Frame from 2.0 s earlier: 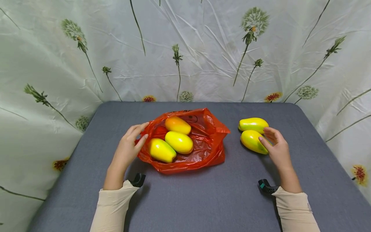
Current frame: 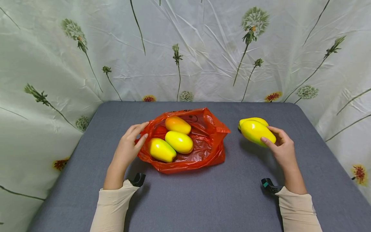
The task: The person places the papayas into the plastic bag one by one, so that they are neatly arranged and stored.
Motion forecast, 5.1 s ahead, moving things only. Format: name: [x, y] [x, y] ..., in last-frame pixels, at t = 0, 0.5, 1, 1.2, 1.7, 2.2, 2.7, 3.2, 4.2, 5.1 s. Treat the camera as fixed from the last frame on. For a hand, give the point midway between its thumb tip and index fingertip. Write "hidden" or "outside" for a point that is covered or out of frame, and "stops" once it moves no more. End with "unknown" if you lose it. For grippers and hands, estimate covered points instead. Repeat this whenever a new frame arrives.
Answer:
yellow-green papaya: [257, 133] [253, 128] [237, 127] [231, 126] [210, 126] [185, 135] [174, 134] [170, 134] stops
right hand: [265, 133] [260, 129] [244, 129] [238, 128] [216, 128] [189, 134] [176, 133] [173, 132] [187, 130] [236, 119]

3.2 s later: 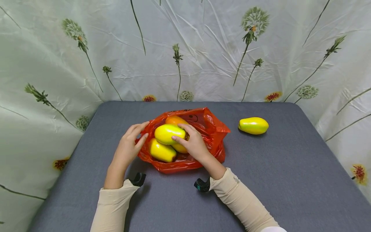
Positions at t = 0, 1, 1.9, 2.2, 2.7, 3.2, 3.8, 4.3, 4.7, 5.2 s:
yellow-green papaya: [254, 126] [254, 126] [254, 126] [254, 126] [254, 126] [255, 126] [254, 124] [250, 112] [236, 107] [208, 111]
right hand: [173, 131] [188, 130] [236, 118] [247, 117] [261, 117] [264, 121] [263, 121] [259, 112] [245, 107] [214, 109]

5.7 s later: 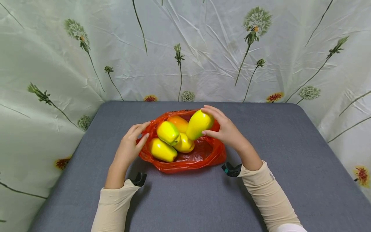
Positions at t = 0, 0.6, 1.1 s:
yellow-green papaya: [199, 124] [202, 140] hidden
right hand: [201, 122] [199, 136] unknown

